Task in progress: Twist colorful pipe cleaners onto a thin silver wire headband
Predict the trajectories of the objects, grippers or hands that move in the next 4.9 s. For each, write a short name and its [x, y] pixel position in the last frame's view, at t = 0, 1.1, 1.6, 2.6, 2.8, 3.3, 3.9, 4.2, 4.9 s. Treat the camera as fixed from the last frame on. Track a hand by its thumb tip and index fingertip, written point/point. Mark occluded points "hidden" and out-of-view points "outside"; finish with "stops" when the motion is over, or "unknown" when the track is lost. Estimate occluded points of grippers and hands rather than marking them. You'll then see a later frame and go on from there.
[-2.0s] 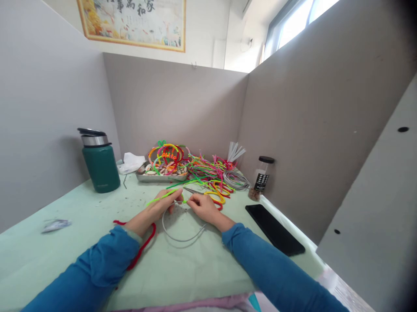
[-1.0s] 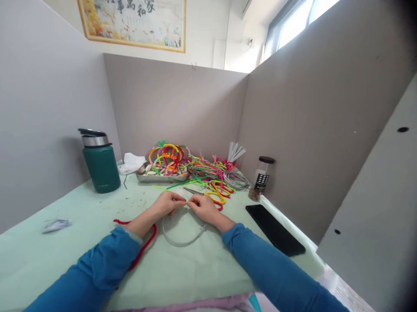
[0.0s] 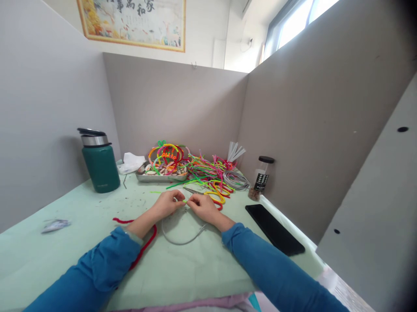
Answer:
lime green pipe cleaner: [179, 202] [182, 203] [182, 203] [180, 202] [179, 202] [179, 202] [181, 208] stops
left hand: [186, 203]/[185, 201] [186, 202]/[187, 202] [186, 201]/[184, 202] [186, 201]/[184, 204] [186, 201]/[184, 205] [186, 201]/[183, 206] [187, 202]/[180, 209] [188, 201]/[180, 210] [186, 202]/[182, 213]

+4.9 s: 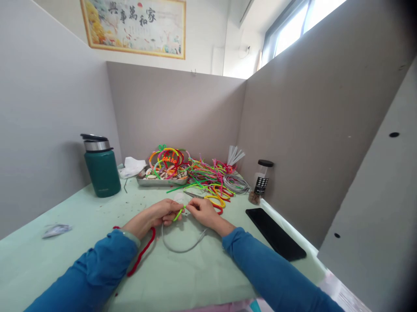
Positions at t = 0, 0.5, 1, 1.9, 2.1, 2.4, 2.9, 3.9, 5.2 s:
lime green pipe cleaner: [179, 214] [179, 215] [180, 214] [181, 211] [179, 209] [170, 206] [169, 204] [166, 200] [166, 199]

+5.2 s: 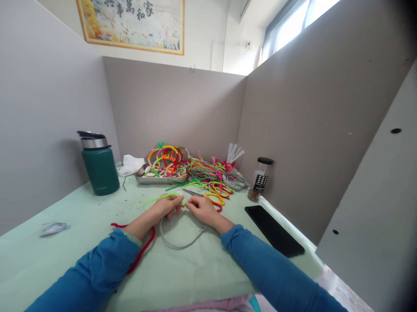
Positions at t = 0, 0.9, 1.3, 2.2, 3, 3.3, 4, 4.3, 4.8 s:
lime green pipe cleaner: [166, 197] [169, 193] [178, 199] [181, 206] [177, 204] stops
left hand: [185, 196]/[181, 207] [182, 193]/[182, 201] [186, 200]/[185, 202] [186, 207]/[186, 206] stops

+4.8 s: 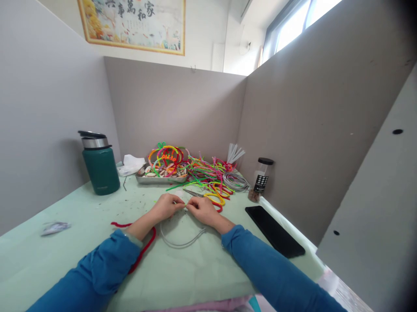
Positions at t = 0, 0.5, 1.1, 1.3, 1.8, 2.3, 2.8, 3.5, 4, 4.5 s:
lime green pipe cleaner: [178, 204] [179, 204] [182, 205] [183, 206] [183, 206] [181, 205] [181, 205] [183, 206] [183, 209] [180, 212]

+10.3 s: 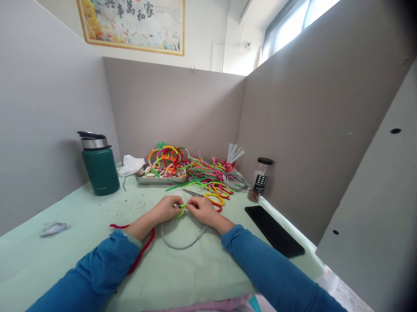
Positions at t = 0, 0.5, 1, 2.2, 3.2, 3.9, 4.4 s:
lime green pipe cleaner: [182, 211] [182, 209] [168, 202] [169, 207] stops
left hand: [180, 210]/[182, 210] [186, 206]/[183, 210] stops

